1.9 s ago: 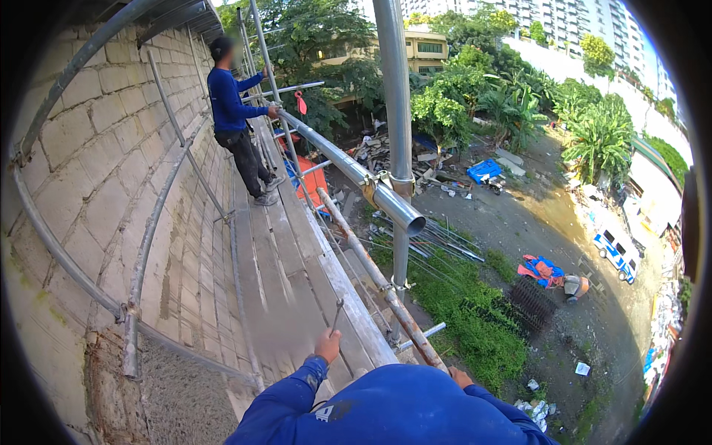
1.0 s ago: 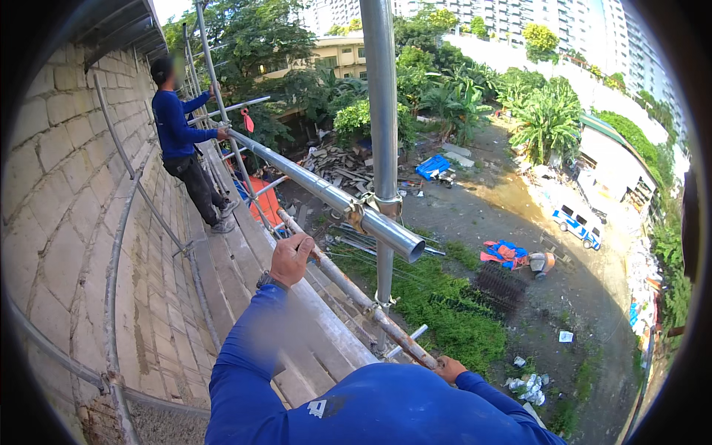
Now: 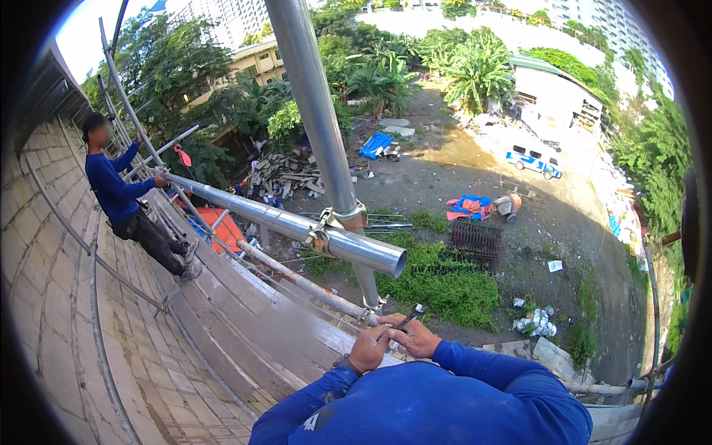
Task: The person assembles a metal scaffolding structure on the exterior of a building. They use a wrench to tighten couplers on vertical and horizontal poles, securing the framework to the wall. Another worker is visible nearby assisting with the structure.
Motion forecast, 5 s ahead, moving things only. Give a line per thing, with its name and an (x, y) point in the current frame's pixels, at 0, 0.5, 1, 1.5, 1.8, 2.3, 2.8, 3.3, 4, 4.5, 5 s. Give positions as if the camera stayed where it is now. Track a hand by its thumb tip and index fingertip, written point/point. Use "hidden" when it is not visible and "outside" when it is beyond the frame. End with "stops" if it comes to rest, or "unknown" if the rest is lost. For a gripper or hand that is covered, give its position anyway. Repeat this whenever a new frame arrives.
steel wrench: (403, 322) (448, 313) (441, 321) (412, 272) (376, 221) (404, 224) (457, 217) (401, 209) (366, 215) (354, 230) (317, 231)
shiny steel scaffold pipe with coupler: (261, 212) (261, 212) (261, 212) (272, 199) (308, 248) (294, 211) stops
left hand: (387, 333)/(390, 333) (294, 255)/(292, 245) (306, 213)/(293, 196) (328, 202)/(301, 189) (326, 204)/(301, 188) (338, 203)/(319, 175) (426, 218)/(425, 205) (297, 105)/(252, 86) (295, 94)/(273, 95) (294, 93)/(273, 97) (308, 93)/(287, 96)
right hand: (390, 332)/(382, 323) (438, 314)/(438, 326) (445, 334)/(439, 338) (427, 284)/(418, 283) (396, 234)/(385, 228) (401, 235)/(400, 227) (484, 216)/(459, 213) (428, 230)/(414, 222) (386, 228)/(377, 222) (373, 246)/(362, 235) (329, 239)/(323, 236)

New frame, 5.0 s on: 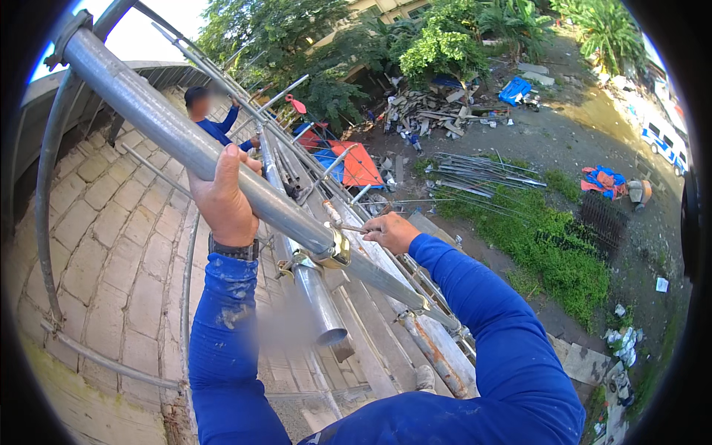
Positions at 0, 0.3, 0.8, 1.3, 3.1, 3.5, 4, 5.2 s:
steel wrench: (356, 229) (351, 233) hidden hidden hidden hidden (306, 164) (339, 192)
shiny steel scaffold pipe with coupler: (291, 243) (291, 243) (291, 243) (276, 221) (272, 212) (272, 212) (270, 215) (279, 221)
left hand: (229, 144)/(223, 144) (226, 153)/(217, 155) (254, 219)/(258, 220) (294, 208)/(302, 208) (303, 204)/(308, 204) (299, 206)/(305, 207) (287, 209)/(297, 213) (284, 208)/(296, 206)
right hand: (365, 240)/(364, 233) (347, 228)/(349, 239) (319, 192)/(320, 192) (290, 128)/(286, 140) (390, 229)/(389, 221) (347, 195)/(343, 189) (317, 172)/(297, 166) (313, 172)/(302, 165)

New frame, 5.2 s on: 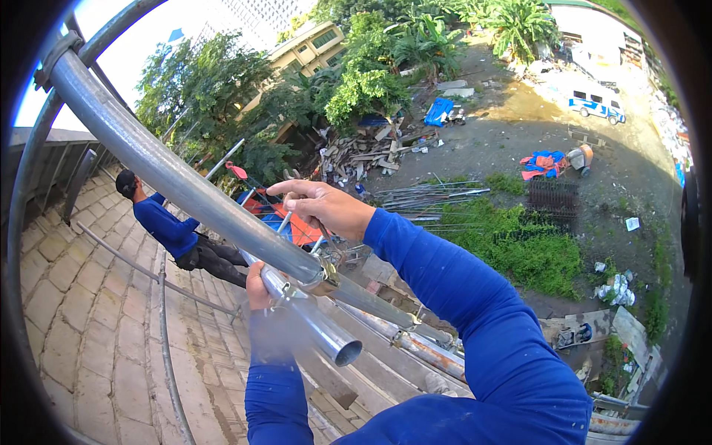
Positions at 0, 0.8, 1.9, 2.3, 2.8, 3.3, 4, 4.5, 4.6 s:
steel wrench: (316, 220) hidden (365, 276) (337, 273) (313, 250) (254, 205) (372, 288) (350, 272) (341, 267)
shiny steel scaffold pipe with coupler: (259, 265) hidden hidden hidden (270, 284) (267, 291) (273, 282) (273, 286) (271, 289)
right hand: (289, 205)/(276, 202) (243, 217)/(255, 201) (380, 289)/(375, 286) (362, 290)/(358, 282) (310, 249)/(310, 251) (260, 215)/(251, 202) (382, 296)/(380, 291) (362, 282)/(358, 278) (350, 274)/(346, 273)

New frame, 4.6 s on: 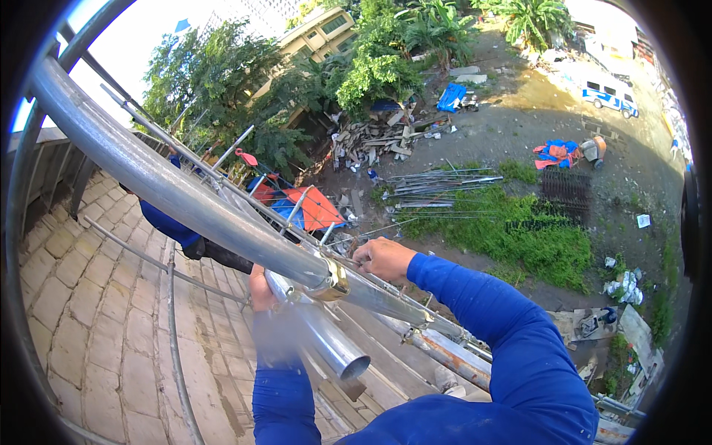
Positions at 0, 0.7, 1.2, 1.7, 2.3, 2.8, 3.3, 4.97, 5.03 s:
steel wrench: (353, 261) (272, 199) (379, 288) (375, 271) (339, 278) (379, 227) (322, 224) (286, 359) (295, 349)
shiny steel scaffold pipe with coupler: (278, 284) (277, 284) (276, 278) (266, 254) (267, 249) (273, 250) (274, 250) (291, 257) (293, 259)
left hand: (260, 253)/(275, 246) (263, 251)/(277, 241) (261, 251)/(275, 243) (270, 250)/(281, 253) (278, 245)/(283, 243) (278, 242)/(287, 241) (277, 240)/(285, 240) (306, 255)/(312, 253) (308, 255)/(315, 253)
right hand: (362, 269)/(357, 267) (275, 213)/(275, 197) (392, 301)/(389, 293) (391, 285)/(383, 272) (388, 292)/(369, 276) (391, 258)/(394, 255) (367, 239)/(376, 235) (302, 361)/(327, 359) (312, 364)/(335, 359)

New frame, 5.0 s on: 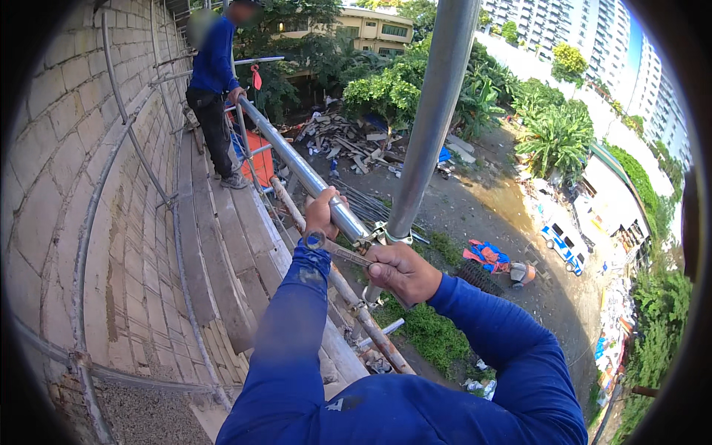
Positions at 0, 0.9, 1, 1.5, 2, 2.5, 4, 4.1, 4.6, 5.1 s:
steel wrench: (343, 254) (343, 251) (341, 244) (342, 257) (349, 273) (331, 294) (337, 300) (334, 304) (341, 305) (334, 312)
shiny steel scaffold pipe with coupler: (310, 180) (311, 184) (306, 186) (297, 187) (305, 192) (305, 196) (299, 207) (294, 211) (292, 204) (299, 219)
left hand: (330, 186)/(332, 189) (333, 197)/(334, 200) (329, 199)/(330, 202) (328, 207)/(329, 210) (336, 217)/(335, 218) (337, 225)/(333, 225) (335, 243)/(311, 242) (332, 246)/(307, 244) (337, 252)/(312, 250) (337, 261)/(310, 254)
right hand: (371, 271)/(377, 279) (366, 269)/(369, 279) (364, 264)/(369, 277) (359, 274)/(363, 282) (364, 284)/(366, 288) (353, 298)/(355, 297) (357, 308)/(357, 306) (355, 309)/(355, 306) (356, 313)/(356, 312) (352, 320)/(352, 318)

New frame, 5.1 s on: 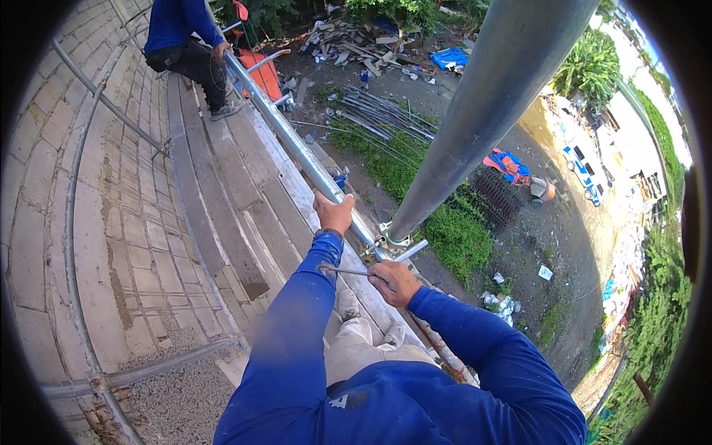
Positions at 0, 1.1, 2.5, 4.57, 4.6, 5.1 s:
shiny steel scaffold pipe with coupler: (297, 148) (283, 124) (291, 138) (285, 134) (280, 132) (289, 141)
left hand: (350, 197)/(316, 189) (366, 209)/(346, 207) (358, 213)/(329, 212) (351, 211)/(322, 213) (351, 212)/(321, 213) (359, 214)/(324, 216)

